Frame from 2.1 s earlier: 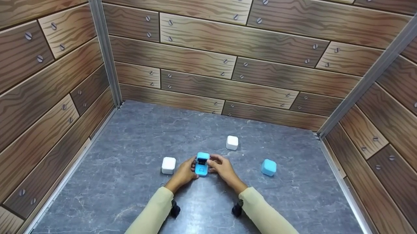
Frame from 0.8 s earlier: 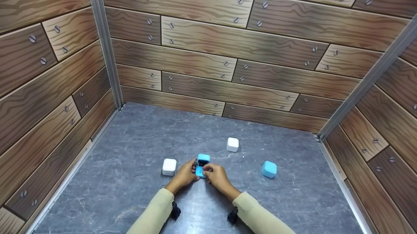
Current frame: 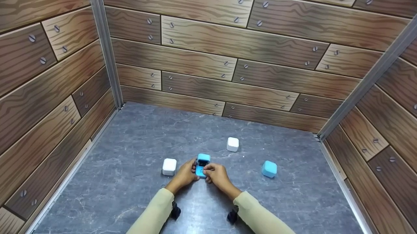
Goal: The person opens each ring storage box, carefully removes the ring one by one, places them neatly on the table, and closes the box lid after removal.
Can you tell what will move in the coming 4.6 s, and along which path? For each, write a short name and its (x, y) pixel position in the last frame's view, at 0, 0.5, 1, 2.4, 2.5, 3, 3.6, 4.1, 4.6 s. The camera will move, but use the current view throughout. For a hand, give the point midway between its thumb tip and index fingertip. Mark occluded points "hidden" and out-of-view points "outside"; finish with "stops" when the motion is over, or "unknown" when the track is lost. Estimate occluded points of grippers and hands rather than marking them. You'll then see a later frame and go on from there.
small silver ring: (202, 170) (203, 170) (204, 170) (199, 190) stops
right hand: (209, 172) (210, 171) (210, 173) (206, 188) (206, 189) (206, 190) (208, 181) (213, 168) (217, 157)

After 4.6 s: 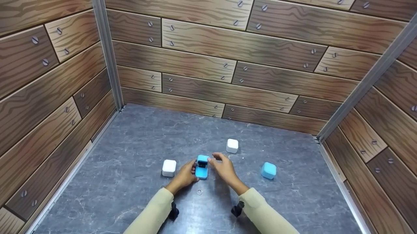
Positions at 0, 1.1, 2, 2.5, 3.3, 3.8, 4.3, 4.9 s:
left hand: (205, 170) (204, 172) (204, 172) (204, 173) (205, 174) (205, 175) (209, 170) (217, 156)
right hand: (216, 158) (211, 160) (211, 163) (211, 166) (210, 170) (209, 172) (212, 170) (228, 158)

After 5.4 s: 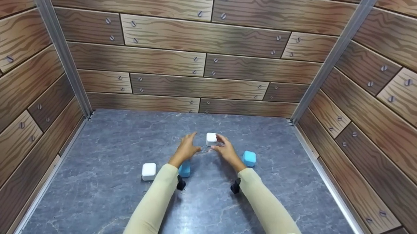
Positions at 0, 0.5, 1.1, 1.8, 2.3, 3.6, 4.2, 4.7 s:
white ring box: (211, 139) (211, 139) (211, 139) (211, 139) (212, 142) (213, 150) (213, 156) (213, 160)
left hand: (206, 142) (210, 141) (210, 141) (216, 141) (216, 144) (216, 153) (215, 158) (216, 161)
right hand: (220, 143) (223, 141) (223, 142) (221, 141) (221, 143) (221, 152) (222, 157) (222, 162)

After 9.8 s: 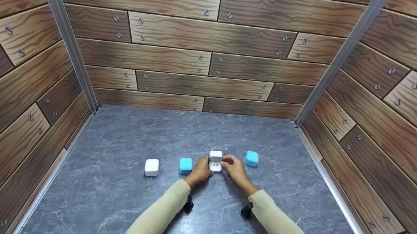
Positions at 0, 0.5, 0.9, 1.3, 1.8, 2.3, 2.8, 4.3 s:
small silver ring: (216, 165) (216, 165) (215, 165) (216, 165) (216, 165) (216, 164) (219, 164) (216, 186)
right hand: (226, 163) (223, 167) (223, 167) (222, 167) (223, 166) (223, 165) (225, 165) (223, 185)

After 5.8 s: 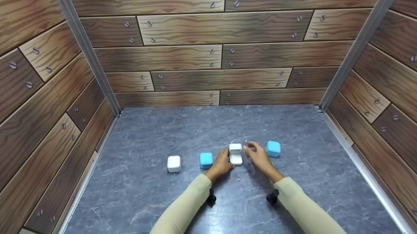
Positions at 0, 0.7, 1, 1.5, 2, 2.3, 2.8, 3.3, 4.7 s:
right hand: (250, 147) (244, 145) (245, 145) (243, 146) (242, 147) (242, 148) (243, 149) (244, 151) (244, 153)

